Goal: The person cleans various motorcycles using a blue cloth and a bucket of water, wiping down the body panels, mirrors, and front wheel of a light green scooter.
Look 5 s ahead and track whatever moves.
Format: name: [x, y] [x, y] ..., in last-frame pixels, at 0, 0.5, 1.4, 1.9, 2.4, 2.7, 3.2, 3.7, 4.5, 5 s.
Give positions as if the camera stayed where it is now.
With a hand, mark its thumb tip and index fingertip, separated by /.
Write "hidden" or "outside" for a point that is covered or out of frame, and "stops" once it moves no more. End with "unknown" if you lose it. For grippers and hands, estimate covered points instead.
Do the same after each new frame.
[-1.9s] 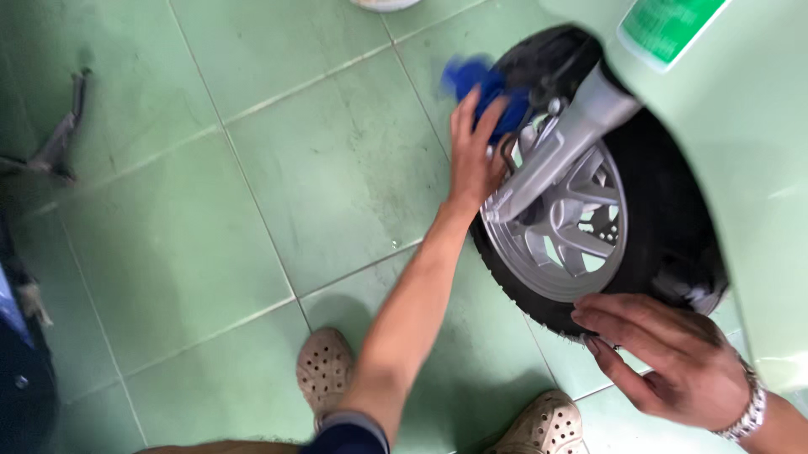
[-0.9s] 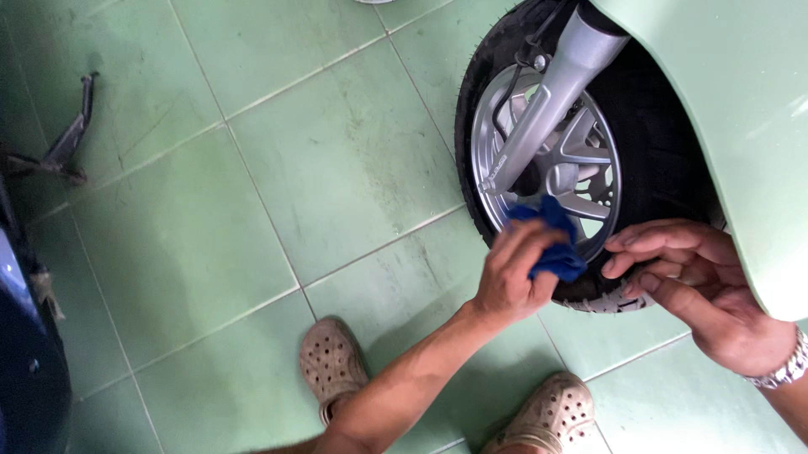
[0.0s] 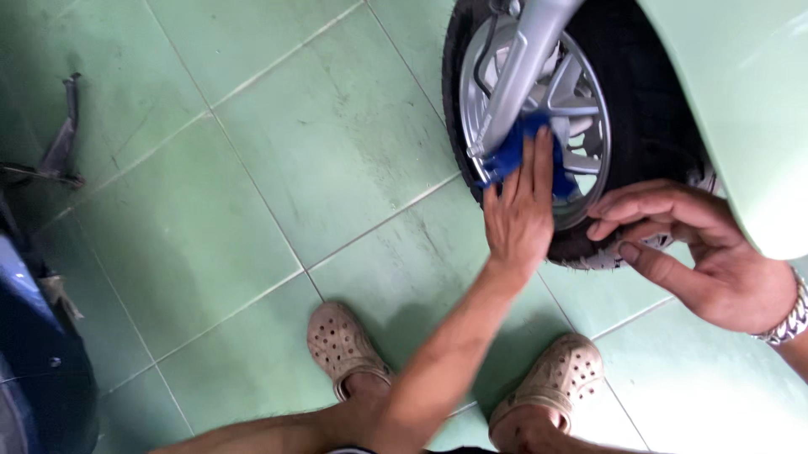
blue cloth: [528, 158] [497, 193] [539, 216] [543, 205] [548, 204] [548, 218] [466, 109] [489, 196] [509, 209] [553, 233]
green scooter's front wheel with silver rim: [553, 126] [553, 126] [553, 126] [553, 126] [556, 142] [555, 144] [561, 142] [556, 146] [556, 143] [570, 120]
left hand: [541, 184]/[540, 135] [489, 197]/[468, 152] [548, 222]/[527, 198] [544, 224]/[547, 194] [560, 234]/[574, 191] [554, 227]/[575, 192] [474, 129]/[456, 94] [494, 191]/[497, 172] [511, 206]/[514, 185] [553, 218]/[562, 205]
right hand: [633, 257]/[612, 220] [634, 267]/[611, 227] [708, 250]/[707, 261] [684, 273]/[689, 257] [688, 238]/[716, 227] [649, 247]/[712, 170] [628, 260]/[691, 173] [630, 263]/[695, 175] [624, 267]/[696, 177] [637, 264]/[661, 219]

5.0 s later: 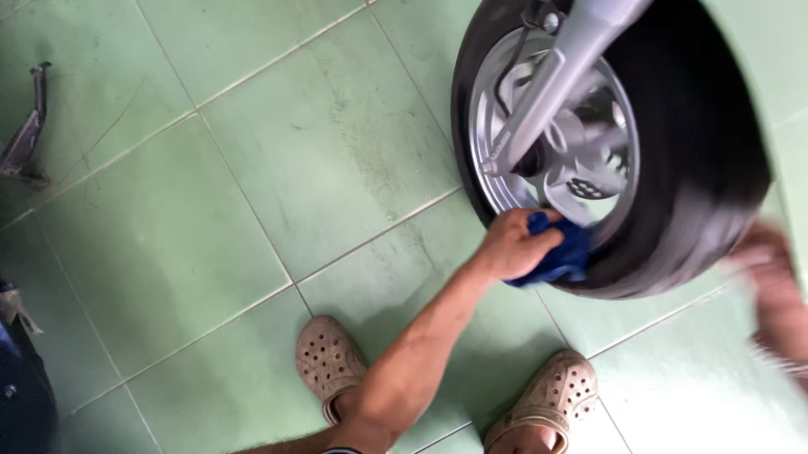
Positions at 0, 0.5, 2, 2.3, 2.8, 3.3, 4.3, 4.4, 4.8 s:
blue cloth: [555, 250] [462, 178] [465, 140] [469, 111] [595, 248] [482, 202] [481, 174] [482, 193] [481, 167]
green scooter's front wheel with silver rim: [574, 136] [565, 143] [563, 144] [562, 142] [557, 141] [553, 140] [559, 137] [562, 138] [554, 135]
left hand: [557, 236]/[564, 222] [469, 170]/[471, 152] [470, 157]/[470, 124] [477, 144]/[474, 107] [581, 245]/[591, 246] [489, 191]/[486, 173] [476, 208]/[484, 179] [485, 210]/[494, 190] [481, 189]/[479, 191]
right hand: [639, 284]/[662, 239] [635, 298]/[657, 231] [607, 312]/[625, 277] [599, 313]/[620, 264] [633, 288]/[659, 231] [630, 304]/[638, 258] [619, 312]/[636, 302] [632, 315]/[651, 309] [618, 311]/[628, 289]

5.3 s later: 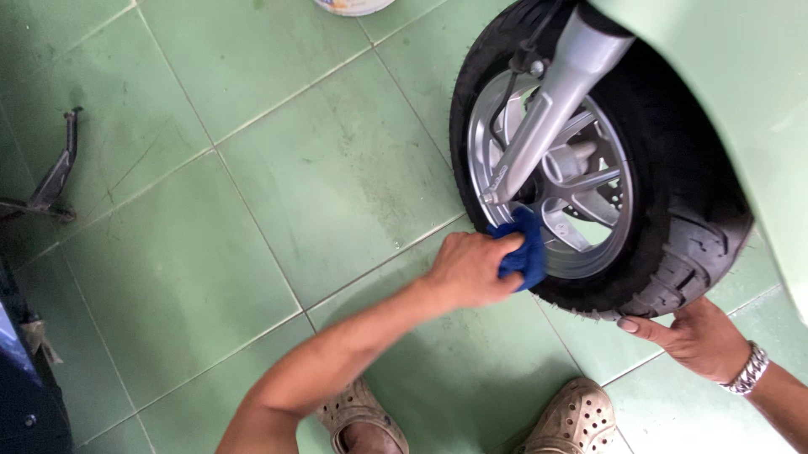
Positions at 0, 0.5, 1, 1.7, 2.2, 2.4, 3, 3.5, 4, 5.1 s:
blue cloth: [523, 247] [577, 173] [561, 93] outside outside [501, 6] outside outside hidden hidden
green scooter's front wheel with silver rim: [569, 166] [579, 181] [582, 229] [552, 188] stops
left hand: [513, 275]/[520, 239] [570, 230]/[557, 210] [562, 103]/[534, 75] outside outside outside outside outside unknown
right hand: [624, 326]/[626, 288] [627, 319]/[636, 271] [625, 317]/[636, 265] [708, 386]/[748, 352] outside outside outside outside outside outside

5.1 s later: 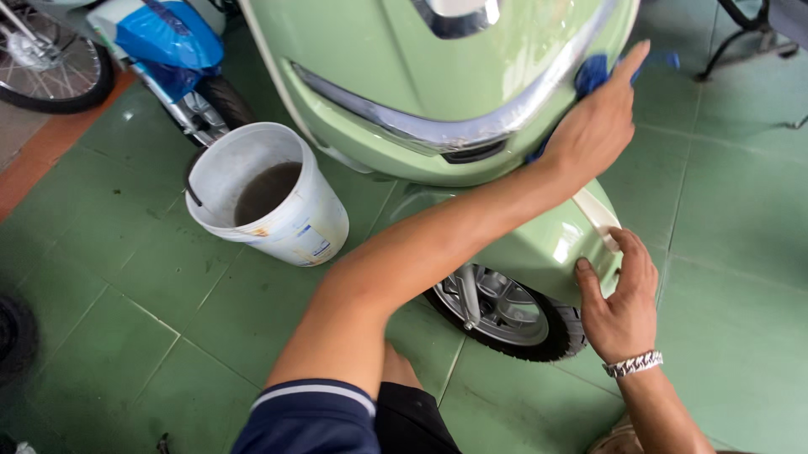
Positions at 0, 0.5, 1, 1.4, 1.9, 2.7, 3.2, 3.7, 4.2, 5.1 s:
blue cloth: [591, 78] [411, 226] [430, 132] [448, 46] [441, 195] [332, 88] [360, 162] [626, 195] [584, 243] [113, 270]
left hand: [598, 123]/[594, 103] [422, 232]/[415, 208] unknown
right hand: [582, 265]/[612, 231] [582, 264]/[610, 232] [583, 262]/[612, 231] [581, 265]/[612, 231] [580, 264]/[608, 230] [582, 268]/[611, 232] [582, 269]/[611, 232] [581, 272]/[608, 236] [571, 322]/[604, 270] [109, 271]/[200, 250]

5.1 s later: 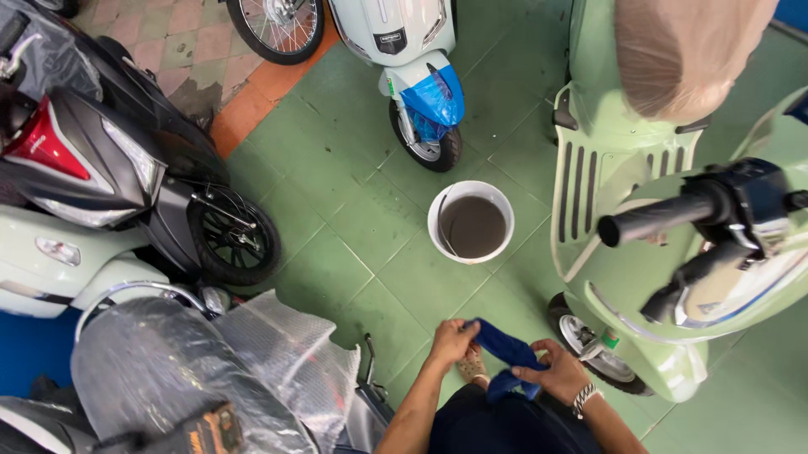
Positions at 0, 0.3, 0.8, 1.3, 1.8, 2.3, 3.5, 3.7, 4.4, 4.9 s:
blue cloth: [508, 353] [463, 265] [470, 171] [457, 172] [462, 198] [468, 196] [462, 245] [476, 228] [473, 229] [470, 230]
left hand: [479, 325]/[476, 333] [448, 247]/[446, 246] [453, 183]/[462, 168] [462, 165]/[468, 160] [464, 176]/[467, 171] [454, 179]/[467, 170] [458, 237]/[463, 237] [469, 226]/[476, 223] [459, 242]/[461, 244] [474, 216]/[478, 209]
right hand: [522, 365]/[536, 354] [508, 295]/[513, 293] [458, 200]/[463, 188] [454, 180]/[466, 179] [456, 227]/[465, 222] [475, 230]/[480, 235] [460, 247]/[468, 251] [474, 231]/[479, 232] [476, 250]/[475, 255] [480, 244]/[474, 246]

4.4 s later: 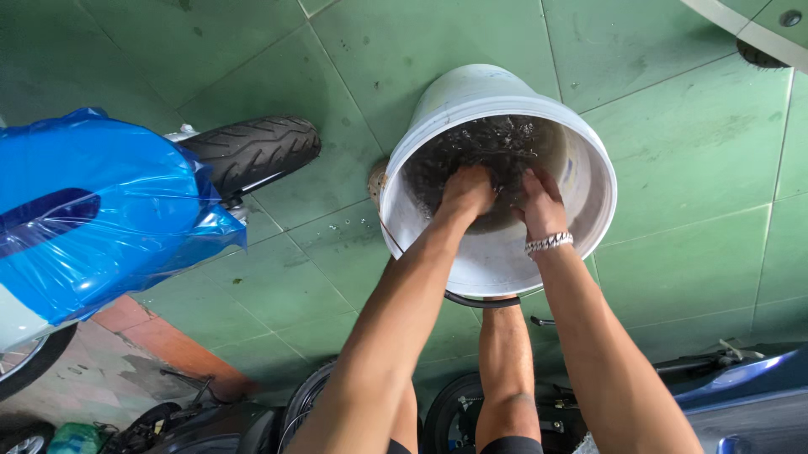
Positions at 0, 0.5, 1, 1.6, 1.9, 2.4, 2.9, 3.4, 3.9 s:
blue cloth: [491, 183] [486, 183] [511, 168] [519, 174] [496, 184] [513, 188] [490, 181] [509, 217] [503, 201]
left hand: [486, 187]/[489, 180] [470, 181]/[454, 159] [515, 178]/[505, 158] [513, 130]/[496, 145] [490, 138]/[477, 137] [534, 170]/[526, 160] [476, 148]/[458, 137] [515, 243]/[506, 221] [510, 246]/[503, 236]
right hand: [528, 175]/[528, 168] [519, 161]/[510, 163] [539, 152]/[509, 155] [539, 147]/[529, 149] [514, 164]/[514, 160] [532, 160]/[514, 155] [511, 170]/[533, 167] [485, 191]/[490, 167] [494, 187]/[474, 199]

